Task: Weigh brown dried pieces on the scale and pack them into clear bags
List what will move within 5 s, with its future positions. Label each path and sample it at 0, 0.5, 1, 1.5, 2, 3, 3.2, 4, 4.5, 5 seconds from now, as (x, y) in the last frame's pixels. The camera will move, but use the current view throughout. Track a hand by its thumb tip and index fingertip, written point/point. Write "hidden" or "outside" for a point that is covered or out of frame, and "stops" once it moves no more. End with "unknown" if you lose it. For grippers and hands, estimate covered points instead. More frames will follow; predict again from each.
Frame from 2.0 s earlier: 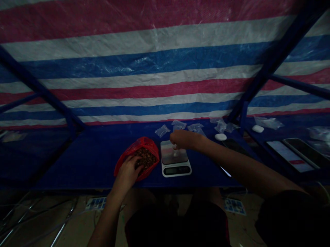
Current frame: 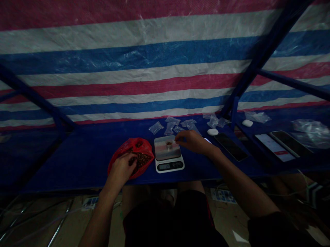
left hand: (135, 161)/(138, 158) (151, 149)/(153, 148) (170, 143)/(174, 143) (171, 142)/(176, 144) (174, 141)/(177, 138) (137, 160)/(140, 158) (138, 160)/(143, 156) (168, 139)/(170, 140) (172, 141)/(175, 142) (137, 162)/(141, 159)
right hand: (177, 142)/(174, 143) (182, 139)/(181, 141) (184, 143)/(183, 146) (184, 143)/(184, 148) (184, 143)/(184, 149) (183, 145)/(184, 151) stops

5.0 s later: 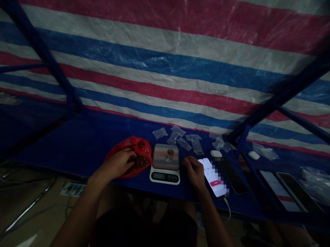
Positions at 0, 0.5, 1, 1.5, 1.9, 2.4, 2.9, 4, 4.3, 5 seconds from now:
left hand: (133, 163)/(138, 160) (136, 162)/(140, 158) (136, 159)/(138, 157) (163, 155)/(167, 154) (169, 156)/(175, 154) (171, 155)/(176, 155) (172, 153)/(178, 147) (165, 149)/(175, 149) (162, 148)/(170, 150) (150, 156)/(155, 158)
right hand: (185, 159)/(183, 166) (185, 159)/(183, 166) (185, 159)/(183, 166) (185, 159)/(183, 166) (185, 159)/(183, 166) (187, 159)/(184, 166) (186, 159)/(184, 167) (181, 163)/(180, 163) (176, 154)/(175, 153) (191, 154)/(188, 152)

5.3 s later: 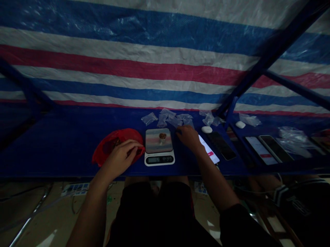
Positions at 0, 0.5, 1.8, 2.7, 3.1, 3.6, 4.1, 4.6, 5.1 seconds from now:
left hand: (138, 147)/(143, 148) (139, 148)/(145, 149) (130, 152)/(132, 149) (122, 151)/(122, 150) (154, 136)/(156, 136) (155, 133)/(160, 129) (130, 133)/(133, 134) (144, 122)/(157, 124) (162, 123)/(170, 125)
right hand: (177, 133)/(176, 132) (180, 132)/(176, 133) (170, 122)/(168, 123) (170, 123)/(169, 129) (170, 124)/(169, 129) (171, 123)/(170, 129) (171, 123)/(170, 130) (177, 120)/(173, 118) (177, 119)/(174, 117)

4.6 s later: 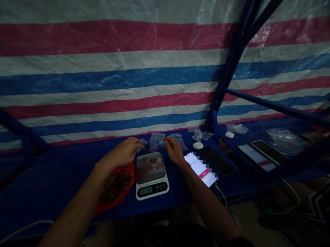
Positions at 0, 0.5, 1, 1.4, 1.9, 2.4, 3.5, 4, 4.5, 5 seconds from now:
red plastic bag of brown dried pieces: (114, 187) (114, 187) (114, 187) (114, 187) (114, 187) (114, 187) (114, 187) (114, 187) (107, 186) (101, 183)
small clear cup: (153, 162) (153, 162) (153, 162) (154, 161) (153, 159) (153, 157) (152, 148) (152, 162) (149, 167) hidden
small clear zip bag: (154, 143) (156, 144) (146, 137) (138, 161) (144, 162) (144, 161) (131, 148) (147, 143) (140, 153) (140, 153)
left hand: (134, 149)/(146, 149) (153, 147)/(161, 148) (145, 139)/(147, 131) (140, 163)/(145, 153) (149, 165)/(153, 155) (149, 164)/(150, 152) (135, 147)/(134, 135) (150, 142)/(149, 130) (102, 176)/(93, 175) (97, 180)/(100, 178)
right hand: (166, 142)/(162, 141) (165, 141)/(162, 140) (161, 150)/(158, 146) (156, 166)/(154, 160) (155, 163)/(152, 157) (153, 161)/(149, 155) (154, 152)/(151, 140) (152, 166)/(152, 157) (145, 159)/(144, 158) (119, 170)/(120, 162)

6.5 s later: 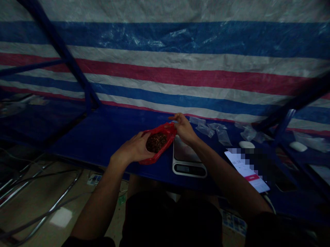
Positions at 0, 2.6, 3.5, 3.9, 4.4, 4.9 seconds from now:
left hand: (155, 153)/(154, 133) (149, 149)/(153, 147) (151, 146)/(153, 146) (154, 149)/(155, 148) (154, 146)/(155, 148) (183, 137)/(184, 139)
right hand: (173, 125)/(168, 117) (159, 141)/(154, 144) (186, 134)/(182, 132) (195, 138)/(190, 135) (196, 140)/(192, 139) (210, 115)/(201, 121)

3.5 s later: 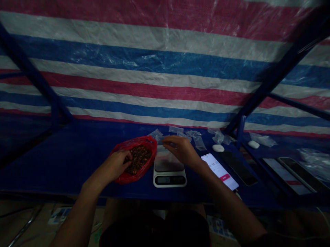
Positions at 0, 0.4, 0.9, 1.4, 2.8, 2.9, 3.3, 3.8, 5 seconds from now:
left hand: (131, 161)/(132, 161) (134, 164)/(136, 162) (133, 161)/(135, 162) (160, 148)/(163, 149) (147, 155)/(148, 154) (139, 163)/(140, 160) (139, 162)/(142, 158) (161, 149)/(163, 149) (139, 158)/(141, 155)
right hand: (164, 145)/(160, 143) (172, 148)/(167, 146) (173, 149)/(171, 149) (183, 125)/(177, 131) (178, 132)/(175, 140) (178, 132)/(175, 140) (175, 134)/(174, 142) (176, 134)/(174, 142) (178, 158)/(177, 157)

